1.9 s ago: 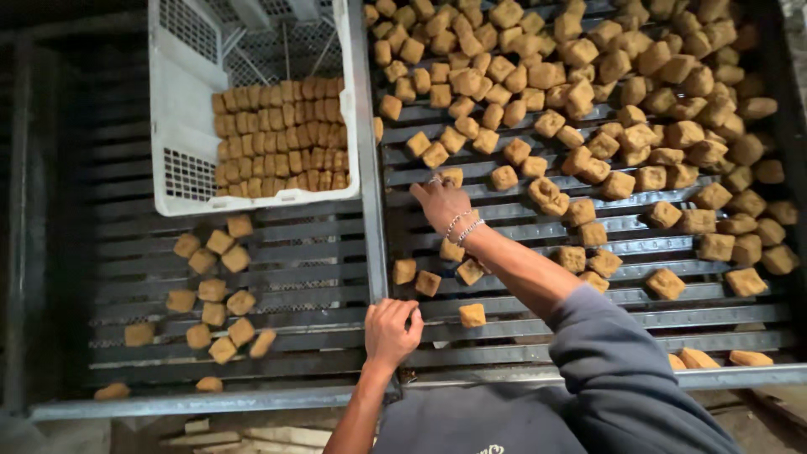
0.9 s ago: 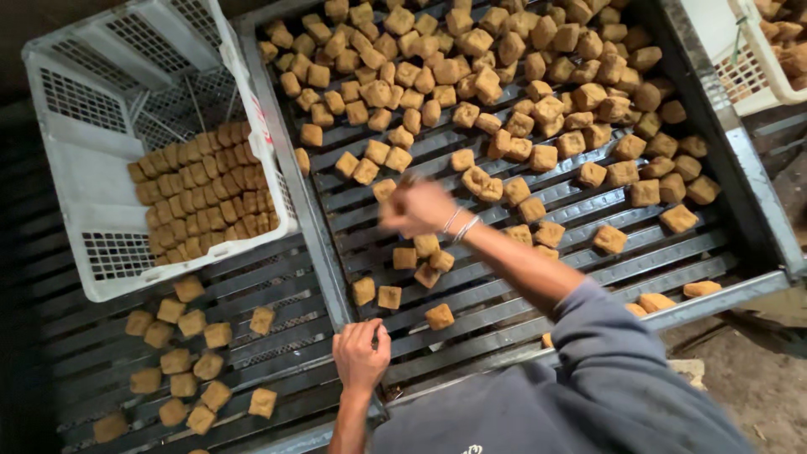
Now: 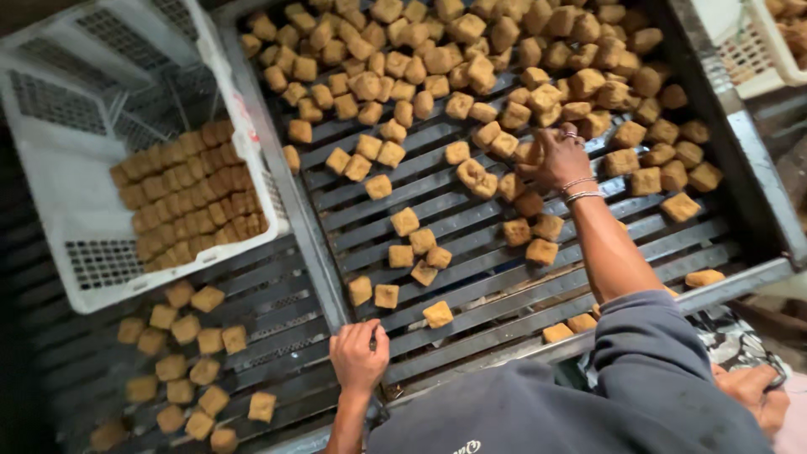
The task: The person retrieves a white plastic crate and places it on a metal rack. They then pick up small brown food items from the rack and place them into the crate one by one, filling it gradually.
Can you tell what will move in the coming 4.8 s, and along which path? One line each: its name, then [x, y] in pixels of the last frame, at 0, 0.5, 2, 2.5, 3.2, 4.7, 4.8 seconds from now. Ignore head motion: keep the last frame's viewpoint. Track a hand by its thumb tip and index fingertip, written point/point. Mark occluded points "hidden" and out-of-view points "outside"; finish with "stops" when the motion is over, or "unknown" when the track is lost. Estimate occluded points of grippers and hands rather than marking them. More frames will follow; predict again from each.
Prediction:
handful of fried tofu cubes: [545, 149] [362, 269] hidden hidden hidden hidden hidden
handful of fried tofu cubes: hidden hidden [309, 280] [255, 308] [255, 308] hidden hidden
left hand: [381, 328]/[377, 323] [380, 331]/[377, 328] [377, 327]/[374, 324] [379, 324]/[376, 321] [374, 323]/[370, 319] outside outside
right hand: [522, 169]/[541, 130] [382, 274]/[371, 252] [324, 303]/[303, 267] [439, 197]/[435, 187] [370, 160]/[352, 142] [234, 436]/[242, 415] [226, 430]/[234, 413]

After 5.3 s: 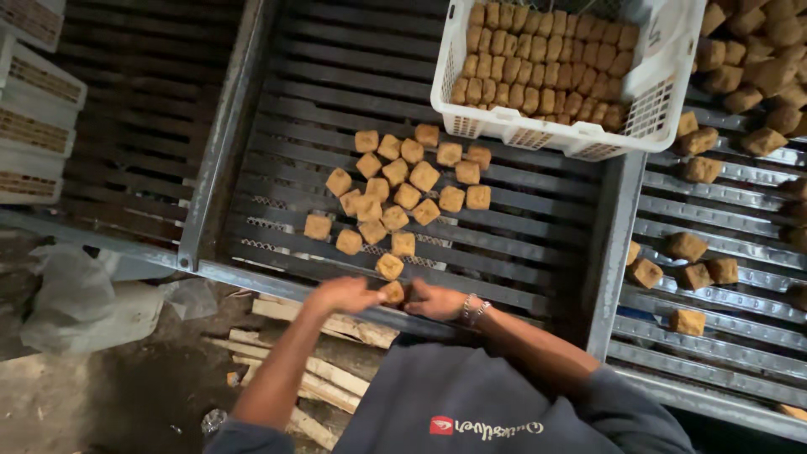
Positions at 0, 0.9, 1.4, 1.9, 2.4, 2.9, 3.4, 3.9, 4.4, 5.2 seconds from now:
white plastic crate: [561, 50] [561, 50] [561, 50] [561, 50] [561, 50] [561, 50] [561, 50] [561, 50] [565, 41] [387, 20]
left hand: [383, 295]/[359, 287] [441, 249]/[433, 243] [406, 249]/[397, 243] [299, 151]/[266, 140] [382, 123]/[365, 104] [433, 196]/[430, 184] [326, 192]/[307, 180] [432, 101]/[413, 93] [456, 66]/[440, 59] [289, 61]/[286, 53]
right hand: [407, 308]/[403, 291] [643, 189]/[639, 184] [698, 197]/[693, 192] [462, 175]/[484, 141] [431, 184]/[439, 157] [441, 164]/[445, 151] [325, 193]/[309, 177] [480, 249]/[480, 229] [468, 276]/[450, 254] [520, 301]/[524, 293]

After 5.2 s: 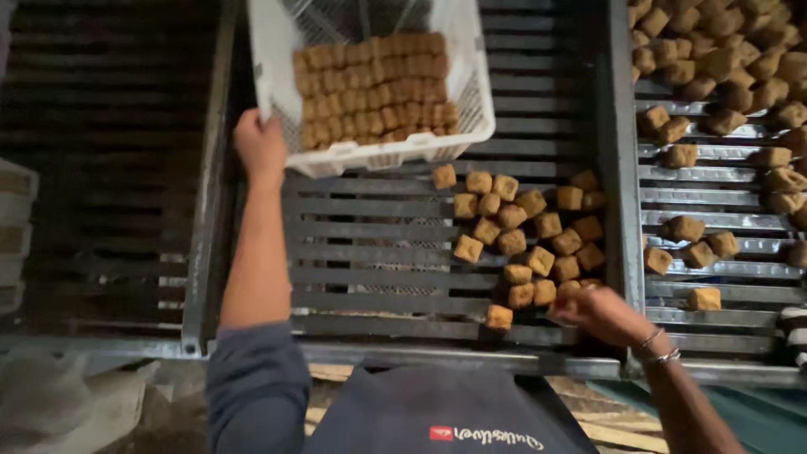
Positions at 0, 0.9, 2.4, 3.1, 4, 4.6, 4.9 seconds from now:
white plastic crate: [372, 69] [334, 188] [350, 185] [347, 183] [344, 192] [348, 184] [348, 184]
stack of fried tofu cubes: hidden hidden [583, 261] [560, 232] [524, 165] [499, 138] [480, 58]
left hand: [273, 123]/[268, 114] [243, 276]/[234, 261] [264, 226]/[247, 216] [267, 223]/[249, 211] [266, 216]/[247, 204] [277, 173]/[263, 159] [311, 129]/[303, 119]
right hand: [554, 316]/[553, 307] [572, 221]/[568, 209] [579, 266]/[600, 251] [549, 242]/[573, 219] [504, 177]/[531, 144] [489, 162]/[500, 120] [445, 103]/[465, 53]

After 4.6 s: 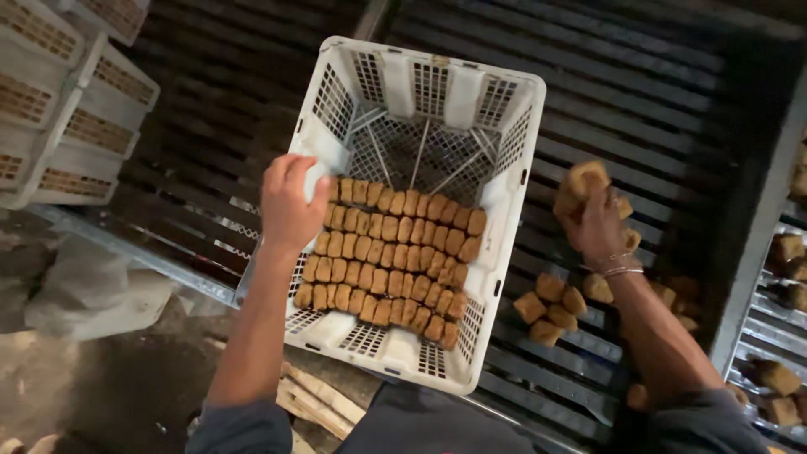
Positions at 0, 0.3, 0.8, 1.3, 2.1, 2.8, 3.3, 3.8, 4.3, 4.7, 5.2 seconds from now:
stack of fried tofu cubes: [581, 187] [600, 104] [436, 175] [445, 190] stops
stack of fried tofu cubes: hidden hidden hidden hidden [636, 338] [665, 336] [662, 304] [664, 301] [573, 282] [578, 278] [534, 306]
left hand: [324, 184]/[313, 165] [374, 143]/[368, 128] [428, 144]/[416, 168] [430, 180]/[421, 171] [438, 191]/[428, 169] [439, 188]/[426, 167] [438, 190]/[425, 169] [439, 188]/[427, 169] [435, 187]/[421, 166] [432, 181]/[421, 166] [412, 166]/[400, 154]
right hand: [563, 217]/[593, 175] [539, 154]/[587, 106] [452, 190]/[442, 177] [514, 205]/[509, 194] [608, 341]/[624, 332] [645, 333]/[672, 325] [632, 302]/[666, 291] [619, 299]/[671, 294] [566, 303]/[575, 283] [561, 299]/[581, 273] [528, 326]/[532, 307]

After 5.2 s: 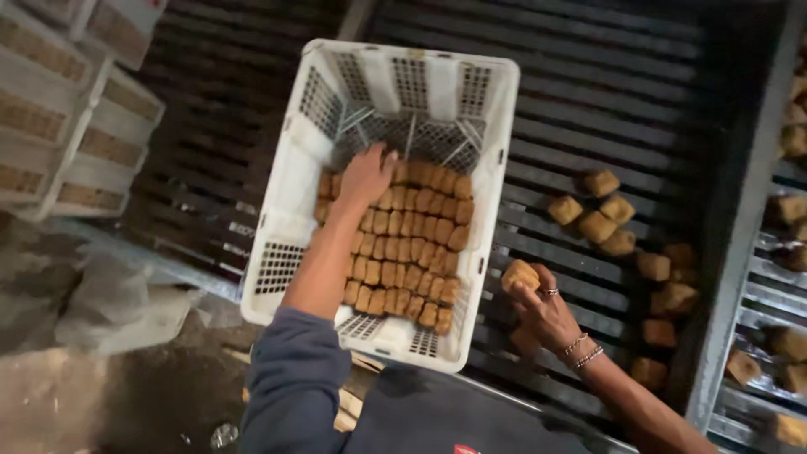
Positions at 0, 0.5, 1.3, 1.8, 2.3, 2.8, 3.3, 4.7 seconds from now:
stack of fried tofu cubes: [521, 279] [439, 146] [366, 166] stops
stack of fried tofu cubes: hidden [542, 320] [542, 320] [542, 320] [556, 320] [565, 313] [619, 277] [581, 192]
left hand: [392, 151]/[382, 141] [305, 113]/[305, 108] [347, 147]/[345, 148] [457, 175]/[454, 172] [452, 190]/[448, 169] [387, 208]/[380, 188] stops
right hand: [517, 300]/[518, 279] [416, 189]/[423, 148] [381, 167]/[391, 163] [535, 171]/[527, 153] [569, 324]/[571, 306] [559, 327]/[575, 311] [613, 291]/[626, 280] [571, 212]/[599, 179]

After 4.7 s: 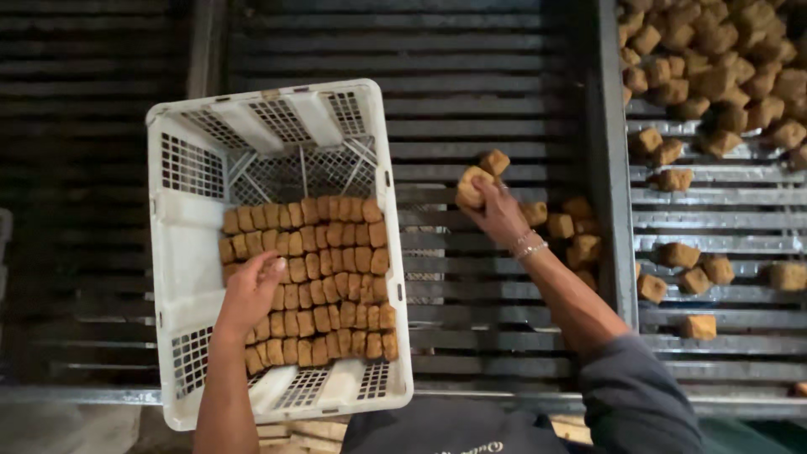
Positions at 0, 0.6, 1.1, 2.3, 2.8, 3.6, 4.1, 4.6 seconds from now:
stack of fried tofu cubes: [474, 187] [502, 149] [349, 96] [332, 184] [345, 188] stops
pair of fried tofu cubes: hidden hidden hidden hidden [602, 335] [589, 326] [573, 294] [582, 276]
left hand: [283, 264]/[275, 253] [288, 266]/[281, 255] [248, 204]/[245, 192] [307, 197]/[300, 182] [323, 203]/[304, 181] stops
right hand: [469, 211]/[482, 175] [488, 174]/[508, 135] [349, 150]/[339, 88] [327, 157]/[305, 146] [588, 238]/[603, 226] [567, 337]/[581, 314] [552, 302]/[570, 293] [560, 281]/[584, 269]

